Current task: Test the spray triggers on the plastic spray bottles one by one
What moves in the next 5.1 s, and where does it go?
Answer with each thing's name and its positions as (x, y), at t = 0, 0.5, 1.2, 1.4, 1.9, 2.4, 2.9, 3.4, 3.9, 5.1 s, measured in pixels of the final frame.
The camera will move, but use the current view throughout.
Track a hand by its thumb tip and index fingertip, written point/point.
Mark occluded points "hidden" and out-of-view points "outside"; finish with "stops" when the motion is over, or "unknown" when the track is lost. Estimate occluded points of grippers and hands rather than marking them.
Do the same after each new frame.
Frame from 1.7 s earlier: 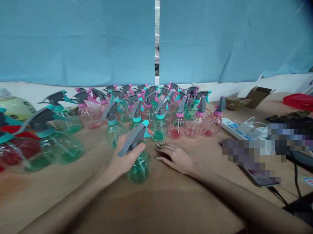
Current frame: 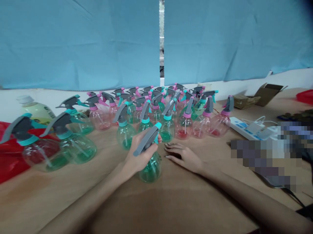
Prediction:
left hand: (155, 144)/(160, 142) (157, 143)/(162, 133) (157, 142)/(162, 133) (157, 143)/(162, 132) (158, 143)/(162, 131) (158, 143)/(163, 132) (156, 143)/(161, 138) (155, 142)/(160, 135) (157, 142)/(161, 133) (154, 144)/(159, 139)

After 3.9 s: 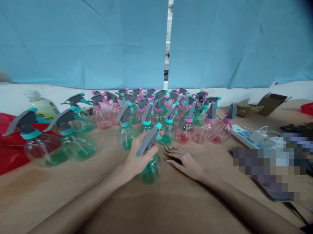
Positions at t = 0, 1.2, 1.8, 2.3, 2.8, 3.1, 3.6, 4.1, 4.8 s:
left hand: (158, 144)/(162, 136) (155, 147)/(160, 141) (156, 147)/(162, 139) (156, 146)/(162, 140) (156, 147)/(162, 139) (156, 147)/(163, 138) (155, 148)/(161, 144) (156, 147)/(163, 138) (157, 145)/(163, 136)

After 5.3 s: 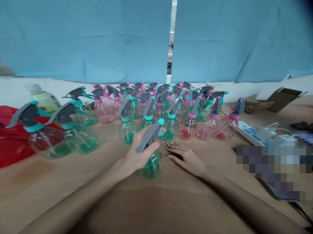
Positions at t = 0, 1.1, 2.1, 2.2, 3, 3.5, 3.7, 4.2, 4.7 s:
green spray bottle with grey trigger: (150, 157) (151, 158) (109, 162) (100, 155) (105, 133) (104, 129) stops
green spray bottle with grey trigger: (127, 126) (127, 126) (127, 126) (127, 126) (127, 126) (127, 126) (127, 126) (128, 126) (130, 153)
left hand: (157, 142)/(164, 133) (158, 139)/(164, 130) (111, 147)/(113, 134) (99, 152)/(98, 133) (87, 169)/(91, 157) (103, 148)/(108, 141) (122, 134)/(120, 120) (130, 121)/(124, 115) (136, 145)/(123, 138)
right hand: (170, 157)/(165, 148) (169, 161)/(165, 149) (91, 181)/(114, 148) (86, 169)/(105, 148) (93, 141)/(108, 127) (113, 157)/(124, 137) (144, 170)/(152, 158) (178, 184)/(182, 173) (152, 191)/(158, 158)

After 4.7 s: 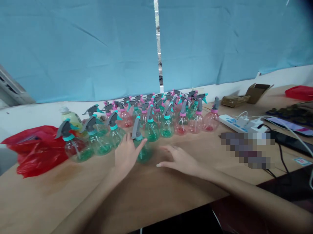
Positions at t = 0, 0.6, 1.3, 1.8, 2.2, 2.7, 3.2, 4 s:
green spray bottle with grey trigger: (140, 146) (161, 155) (151, 152) (151, 151) stops
left hand: (145, 139)/(134, 137) (167, 142)/(162, 131) (152, 139)/(157, 129) (152, 139)/(157, 129) (153, 139)/(156, 136) (152, 138)/(156, 133) stops
right hand: (159, 166)/(161, 147) (156, 172)/(159, 145) (163, 157)/(159, 146) stops

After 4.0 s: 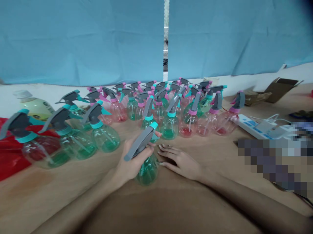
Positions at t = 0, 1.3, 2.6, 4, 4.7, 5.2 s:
left hand: (151, 146)/(157, 140) (153, 144)/(158, 130) (151, 148)/(153, 151) (152, 146)/(159, 136) (152, 147)/(159, 140) (151, 148)/(156, 144)
right hand: (163, 167)/(157, 153) (161, 160)/(156, 153) stops

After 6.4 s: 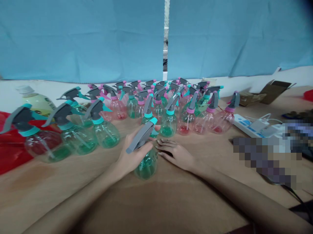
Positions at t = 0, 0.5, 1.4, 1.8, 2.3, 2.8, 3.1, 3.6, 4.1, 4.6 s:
green spray bottle with grey trigger: (145, 157) (145, 157) (145, 158) (146, 160) (128, 160) (124, 133) (125, 129) (125, 126) stops
green spray bottle with grey trigger: (148, 118) (148, 118) (148, 118) (148, 118) (148, 118) (148, 118) (148, 118) (148, 118) (148, 124) (153, 142)
left hand: (152, 142)/(158, 126) (153, 142)/(158, 128) (150, 141)/(156, 134) (152, 143)/(158, 127) (139, 145)/(136, 124) (105, 151)/(107, 142) (113, 157)/(116, 151) (128, 159)/(130, 157) (135, 165)/(137, 165) (147, 150)/(141, 138)
right hand: (161, 155)/(155, 148) (160, 155)/(155, 148) (161, 155)/(155, 149) (159, 164)/(155, 146) (122, 180)/(130, 145) (121, 144)/(129, 125) (124, 138)/(132, 122) (128, 136)/(133, 124) (140, 129)/(154, 113) (149, 148)/(160, 136)

